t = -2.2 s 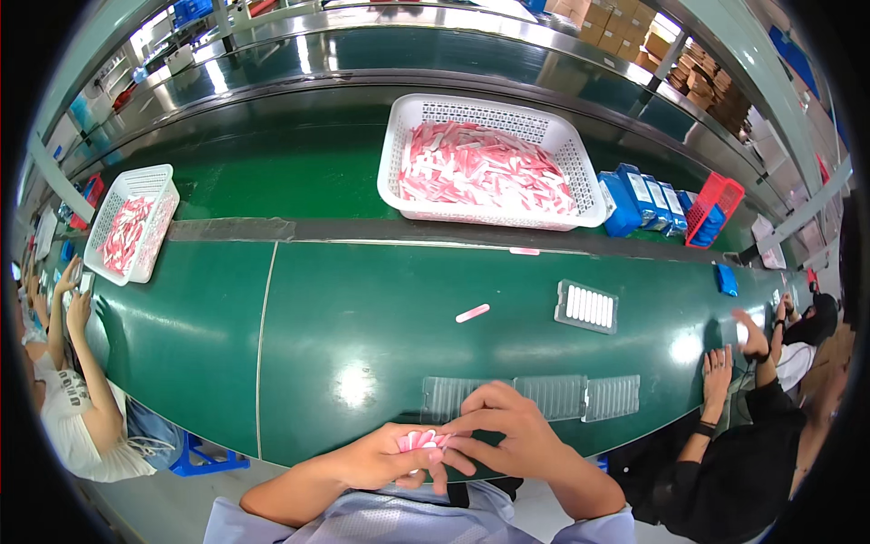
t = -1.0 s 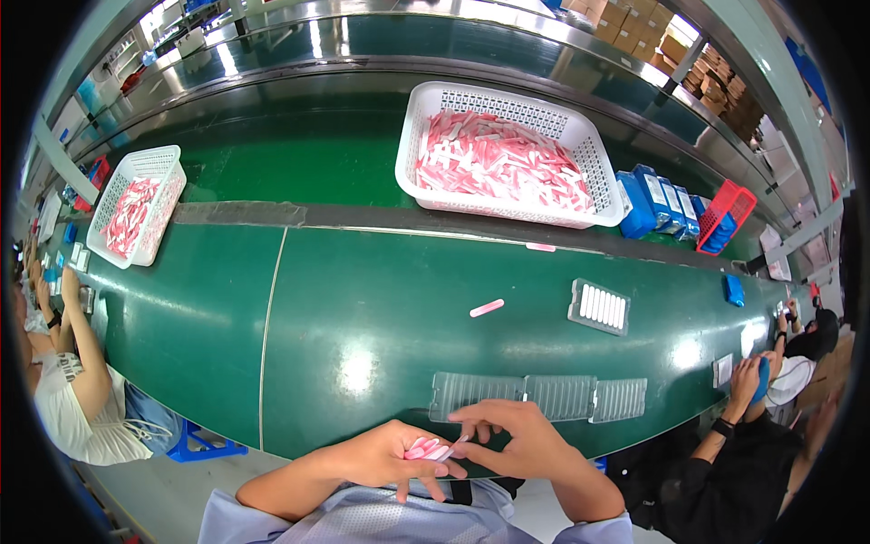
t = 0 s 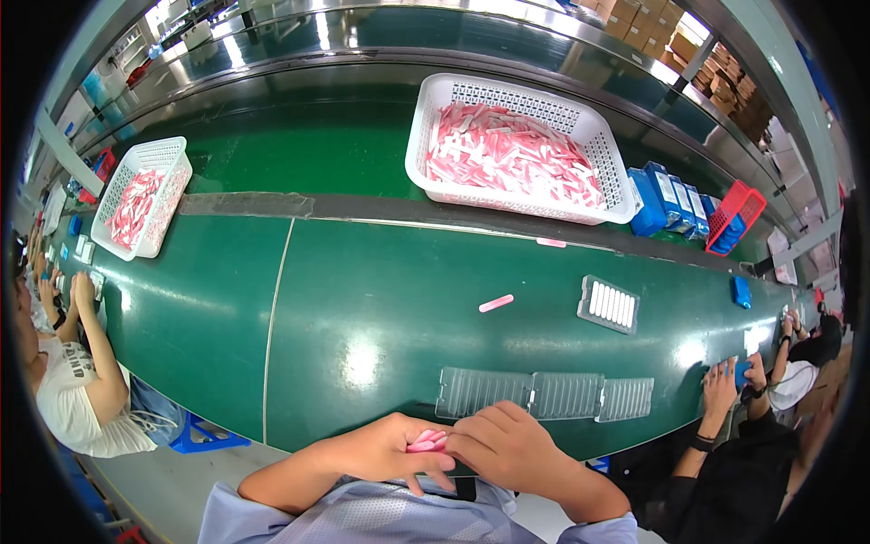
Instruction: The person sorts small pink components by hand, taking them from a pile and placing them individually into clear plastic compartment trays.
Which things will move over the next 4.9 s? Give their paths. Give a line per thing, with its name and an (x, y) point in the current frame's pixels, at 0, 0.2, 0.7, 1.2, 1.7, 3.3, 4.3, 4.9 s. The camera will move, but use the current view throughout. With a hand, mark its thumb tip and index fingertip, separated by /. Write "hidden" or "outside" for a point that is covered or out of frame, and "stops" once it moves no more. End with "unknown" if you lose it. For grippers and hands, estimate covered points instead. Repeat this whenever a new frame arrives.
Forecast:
bunch of pink and white sticks: (427, 441) (426, 437) (427, 430) (417, 435) (392, 408) (402, 418) stops
pink and white stick: hidden hidden hidden (446, 436) (454, 391) stops
left hand: (453, 464)/(467, 454) (448, 455)/(465, 449) (446, 440)/(462, 429) (437, 450)/(457, 437) (407, 412)/(426, 394) (416, 424)/(437, 411) (422, 428)/(441, 414) (421, 436)/(442, 404)
right hand: (463, 454)/(459, 444) (468, 451)/(466, 444) (463, 439)/(451, 414) (464, 433)/(464, 424) (460, 434)/(460, 407) (478, 415)/(479, 405) (483, 397)/(485, 379) (504, 394)/(502, 369)

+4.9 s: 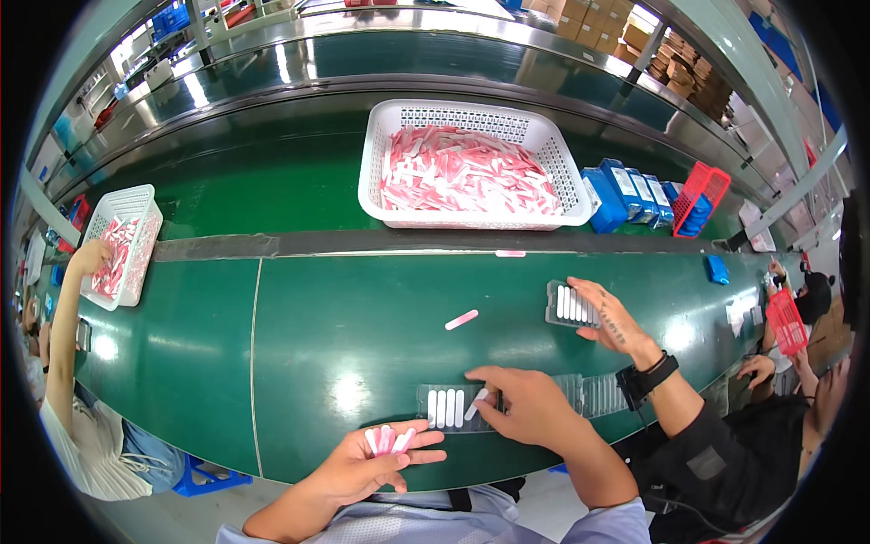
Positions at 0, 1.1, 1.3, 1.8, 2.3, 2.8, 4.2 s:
bunch of pink and white sticks: (389, 441) (394, 446) (406, 449) (393, 449) (417, 450) (399, 446) (405, 418)
clear plastic compartment tray: (461, 408) (461, 408) (461, 408) (461, 408) (461, 408) (462, 408) (447, 380)
left hand: (407, 455)/(423, 422) (410, 456)/(429, 434) (422, 457)/(441, 438) (415, 455)/(431, 440) (435, 460)/(455, 443) (424, 445)/(437, 431) (424, 419)/(425, 381)
right hand: (482, 406)/(476, 382) (484, 405)/(480, 378) (457, 434)/(459, 411) (498, 410)/(496, 395) (473, 438)/(473, 420) (503, 430)/(503, 421) (515, 427)/(531, 396)

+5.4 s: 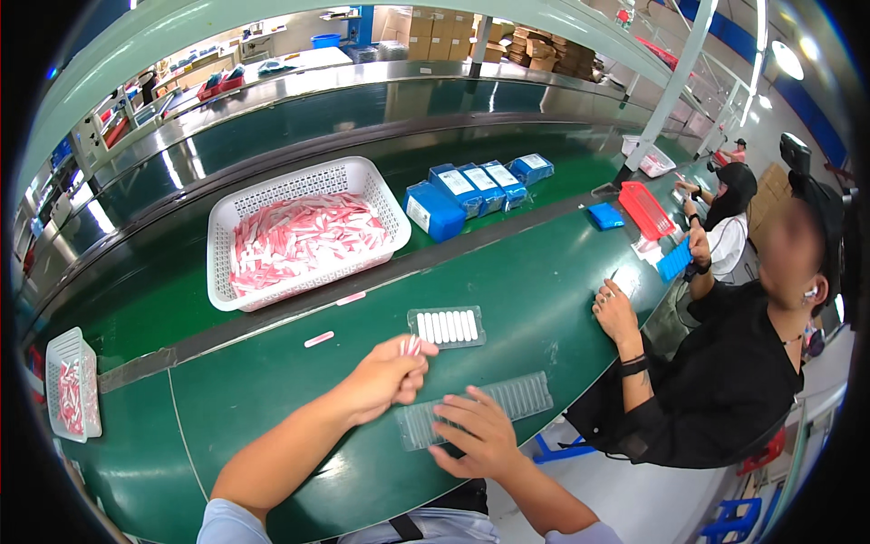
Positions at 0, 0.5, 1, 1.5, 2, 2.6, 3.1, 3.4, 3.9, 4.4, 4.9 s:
bunch of pink and white sticks: (411, 348) (314, 449) (320, 465) (278, 425) (270, 423) (279, 425) (282, 428) (282, 427) (327, 463) (331, 477) (326, 462)
clear plastic compartment tray: (438, 423) (402, 441) (362, 451) stops
clear plastic compartment tray: (518, 398) (480, 413) (428, 422) stops
pink and white stick: hidden hidden (317, 463) (328, 420) (331, 456) stops
pink and white stick: hidden hidden hidden hidden hidden hidden (340, 436) (344, 456) (339, 455) stops
left hand: (425, 358)/(429, 354) (325, 460)/(343, 435) (330, 469)/(353, 452) (291, 432)/(302, 412) (267, 418)/(287, 404) (280, 426)/(296, 408) (291, 430)/(305, 412) (294, 438)/(301, 410) (334, 473)/(358, 456) (339, 484)/(368, 478) (320, 459)/(355, 465)
right hand: (437, 448)/(440, 424) (435, 464)/(430, 429) (330, 452)/(319, 431) (347, 411)/(344, 412) (337, 453)/(322, 421) (336, 448)/(319, 411) (356, 447)/(345, 446) (374, 486)/(348, 466) (340, 457)/(320, 442) (336, 475)/(329, 470) (343, 463)/(332, 450)

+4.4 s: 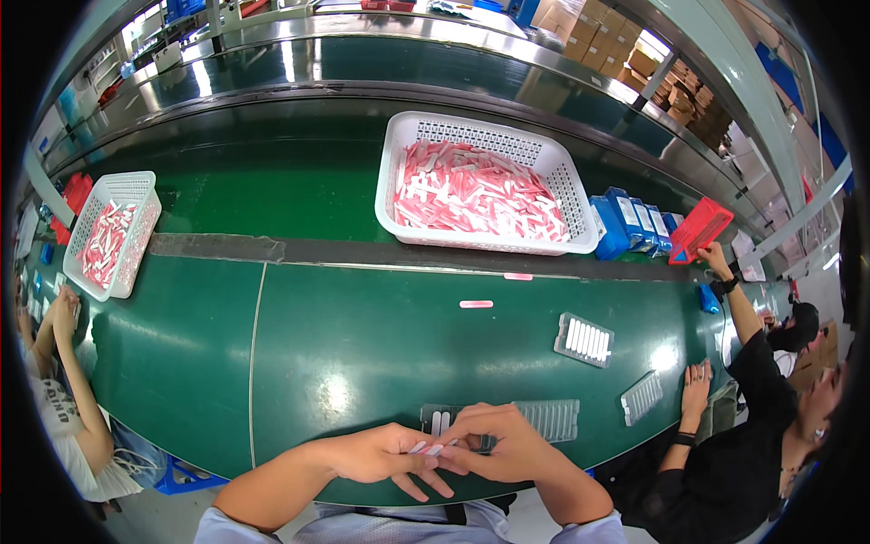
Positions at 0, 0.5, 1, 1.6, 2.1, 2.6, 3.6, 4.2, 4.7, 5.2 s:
bunch of pink and white sticks: (427, 447) (432, 431) (420, 415) (421, 423) (424, 427) (420, 430) (399, 450) (393, 451) (384, 450) (402, 463)
pink and white stick: hidden hidden hidden hidden hidden hidden (480, 419) (452, 429) stops
left hand: (440, 459)/(463, 457) (435, 429)/(457, 441) (425, 410)/(452, 410) (429, 418)/(449, 410) (435, 424)/(453, 423) (444, 434)/(456, 430) (417, 453)/(431, 441) (409, 451)/(424, 440) (402, 449)/(417, 433) (434, 468)/(444, 438)
right hand: (447, 450)/(441, 443) (454, 438)/(454, 424) (461, 421)/(466, 415) (477, 427)/(476, 419) (465, 452)/(462, 439) (467, 441)/(464, 427) (481, 422)/(475, 412) (455, 428)/(453, 403) (470, 451)/(471, 441) (465, 460)/(464, 450)

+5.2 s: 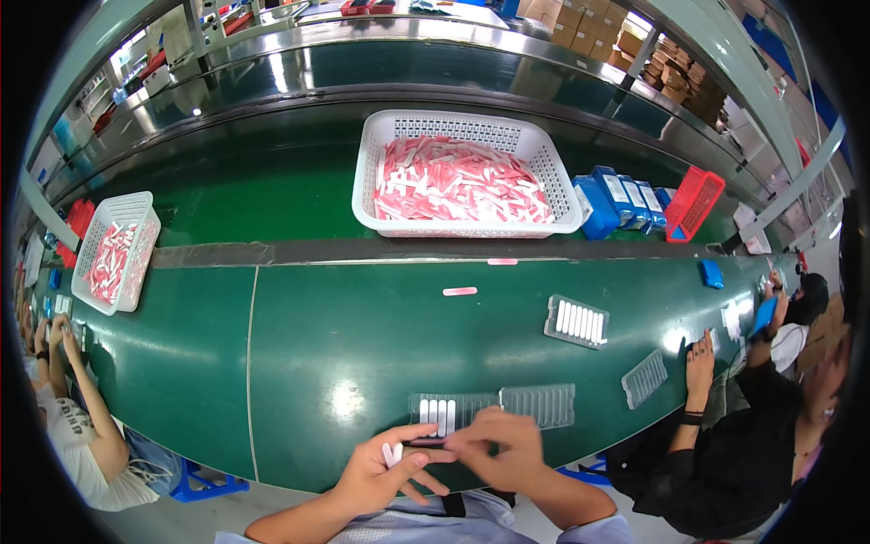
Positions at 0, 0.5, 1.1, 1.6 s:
bunch of pink and white sticks: (393, 453) (386, 454) (417, 482) (428, 443)
pink and white stick: (432, 442) (461, 420) stops
left hand: (424, 457)/(435, 427) (402, 460)/(429, 441) (433, 484)/(444, 434) (424, 454)/(440, 443)
right hand: (455, 448)/(452, 438) (466, 416)/(460, 395) (433, 481)/(426, 475) (460, 448)/(447, 429)

